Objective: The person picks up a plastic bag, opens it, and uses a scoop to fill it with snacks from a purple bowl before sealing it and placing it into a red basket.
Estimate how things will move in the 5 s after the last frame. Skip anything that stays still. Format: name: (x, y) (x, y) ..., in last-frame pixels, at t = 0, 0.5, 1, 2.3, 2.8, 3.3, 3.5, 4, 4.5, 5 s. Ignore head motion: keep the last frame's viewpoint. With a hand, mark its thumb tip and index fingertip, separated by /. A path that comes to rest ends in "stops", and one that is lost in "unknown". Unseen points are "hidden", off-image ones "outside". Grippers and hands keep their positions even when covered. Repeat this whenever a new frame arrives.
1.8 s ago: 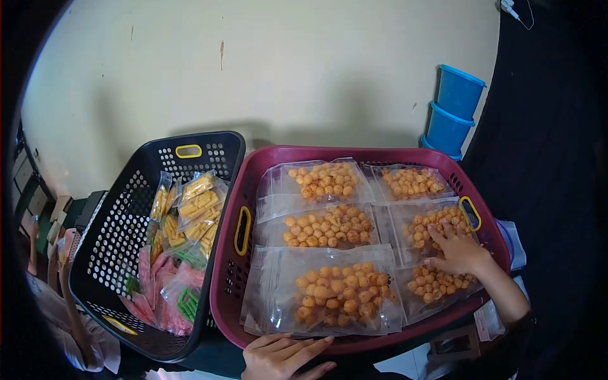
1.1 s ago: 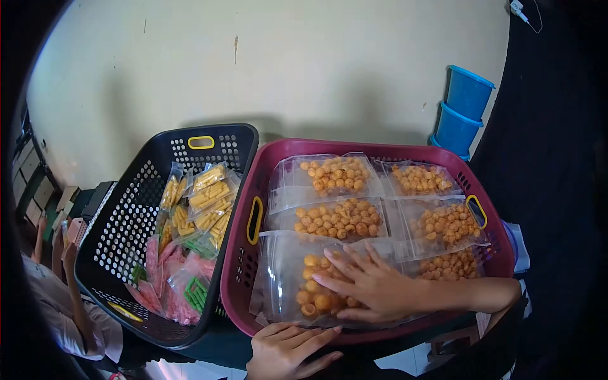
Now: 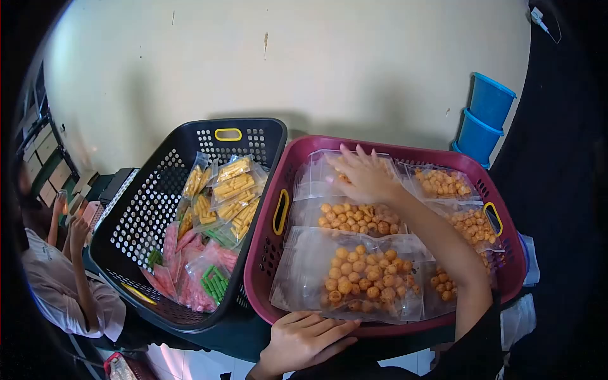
left hand: (352, 338)/(353, 323) (352, 339)/(348, 329) (352, 341)/(347, 329) (381, 370)/(364, 366) (491, 358)/(490, 357) (521, 320)/(521, 318) (513, 313)/(514, 307) (523, 287)/(519, 283) (529, 268)/(522, 266) (537, 258)/(535, 246)
right hand: (331, 181)/(329, 158) (346, 178)/(346, 158) (453, 299)/(450, 263) (500, 322)/(502, 318) (484, 371)/(485, 370) (501, 352)/(502, 351) (517, 326)/(518, 325) (536, 276)/(537, 274) (536, 268)/(538, 265) (542, 267)/(544, 262)

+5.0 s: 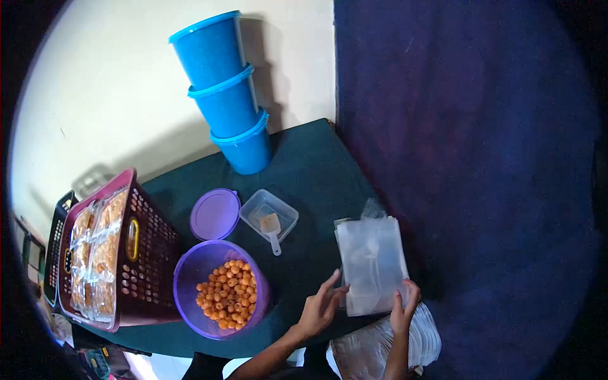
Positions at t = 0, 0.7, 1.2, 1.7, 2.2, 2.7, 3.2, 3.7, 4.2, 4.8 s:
clear plastic zip bag: (371, 266) (223, 354) outside outside outside outside (183, 377) (181, 375) (197, 363) (203, 356)
left hand: (338, 294)/(331, 269) outside/(183, 364) outside outside/(153, 377) outside/(172, 368) outside/(160, 360) outside/(163, 344) (154, 373)/(156, 357) outside/(178, 376) outside
right hand: (397, 293)/(404, 283) (217, 359)/(213, 348) outside outside outside (167, 378)/(157, 375) (160, 366)/(157, 364) (162, 375)/(160, 374) outside outside/(187, 379)

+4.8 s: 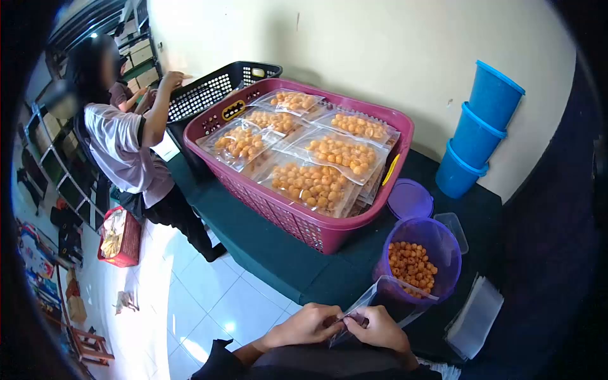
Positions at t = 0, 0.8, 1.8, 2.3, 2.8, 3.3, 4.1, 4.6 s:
clear plastic zip bag: (378, 304) (362, 304) (358, 303) (360, 308) (358, 298) (353, 281) (362, 307) (369, 297)
left hand: (341, 325)/(340, 321) (348, 314)/(348, 316) (335, 309)/(325, 310) (356, 337)/(368, 276) (351, 331)/(357, 270) (341, 327)/(354, 275) (333, 302)/(359, 281) (320, 294)/(364, 267)
right hand: (346, 322)/(346, 318) (353, 312)/(349, 315) (341, 309)/(344, 311) (359, 311)/(358, 304) (355, 305)/(355, 302) (337, 299)/(347, 299) (361, 304)/(360, 318) (331, 305)/(380, 271)

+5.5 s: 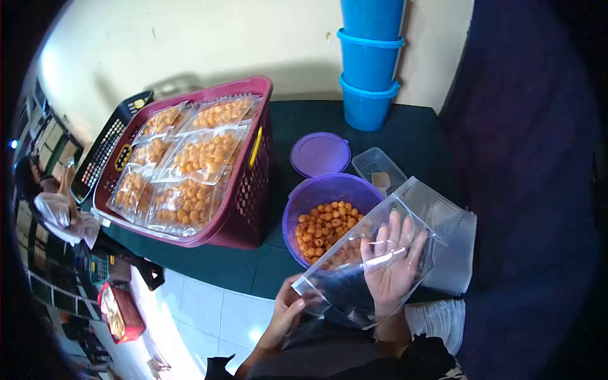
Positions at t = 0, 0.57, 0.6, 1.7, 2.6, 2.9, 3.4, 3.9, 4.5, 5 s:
clear plastic zip bag: (366, 256) (327, 286) (327, 287) (340, 260) (338, 229) (340, 230) (340, 231) (335, 205) (330, 213) (324, 229)
left hand: (303, 301)/(293, 270) (260, 293)/(261, 286) (260, 292)/(260, 285) (277, 251)/(282, 249) (272, 227)/(269, 222) (273, 227)/(271, 222) (273, 230)/(271, 224) (283, 227)/(257, 220) (363, 259)/(372, 216) (356, 255)/(366, 235)
right hand: (425, 239)/(409, 214) (419, 260)/(371, 254) (415, 271)/(368, 258) (402, 239)/(374, 241) (392, 235)/(393, 236) (385, 237)/(380, 220) (383, 230)/(369, 207) (376, 216)/(364, 208) (372, 229)/(363, 210) (363, 225)/(356, 208)

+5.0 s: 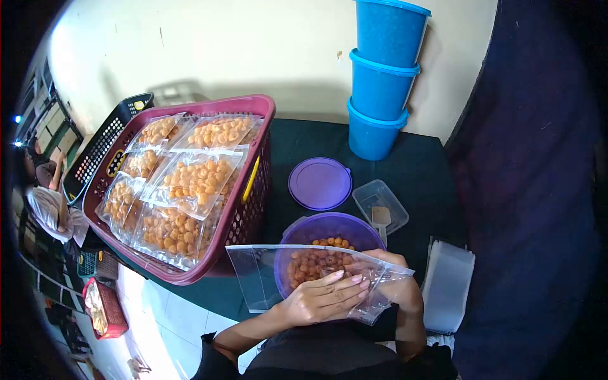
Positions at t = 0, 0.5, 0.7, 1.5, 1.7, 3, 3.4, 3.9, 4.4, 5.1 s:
clear plastic zip bag: (318, 280) (316, 283) (315, 285) (357, 215) (377, 202) (386, 208) (362, 283) (349, 276) (344, 275) (336, 272)
left hand: (350, 308)/(363, 291) (343, 317)/(344, 285) (345, 315)/(347, 287) (369, 331)/(364, 319) (367, 314)/(323, 240) (368, 312)/(357, 257) (323, 287)/(315, 243) (300, 263)/(304, 260) (287, 258)/(293, 254) (265, 255)/(263, 241)
right hand: (360, 279)/(355, 259) (398, 270)/(401, 257) (387, 305)/(377, 291) (423, 258)/(383, 248) (443, 247)/(407, 214) (438, 228)/(410, 181) (408, 285)/(373, 265) (382, 270)/(329, 269) (381, 266)/(337, 257) (393, 269)/(342, 277)

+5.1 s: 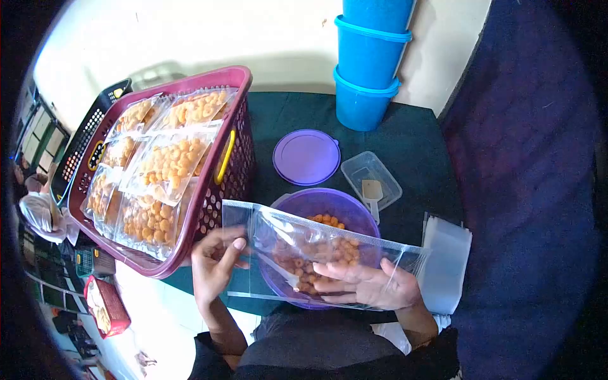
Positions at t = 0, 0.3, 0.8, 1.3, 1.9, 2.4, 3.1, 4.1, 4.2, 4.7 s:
clear plastic zip bag: (321, 258) (310, 257) (292, 263) (285, 284) (237, 343) (247, 341) (228, 303) (247, 292) (245, 294) (235, 292)
small translucent plastic scoop: (372, 194) (372, 194) (372, 194) (372, 194) (373, 197) (409, 197) (296, 218) (299, 261) (308, 277) (314, 287)
left hand: (242, 242)/(240, 225) (352, 328)/(339, 262) (347, 323)/(362, 263) (334, 325)/(317, 276) outside/(198, 314) (274, 372)/(221, 310) (226, 339)/(227, 272) (241, 323)/(249, 262) (237, 325)/(246, 264) (242, 330)/(233, 257)
right hand: (385, 254)/(328, 264) (364, 249)/(313, 258) (355, 253)/(302, 258) (377, 339)/(361, 320) (370, 210)/(384, 203) (423, 227)/(418, 215) (333, 220)/(319, 210) (309, 249)/(316, 247) (310, 257)/(316, 255) (321, 260)/(334, 264)

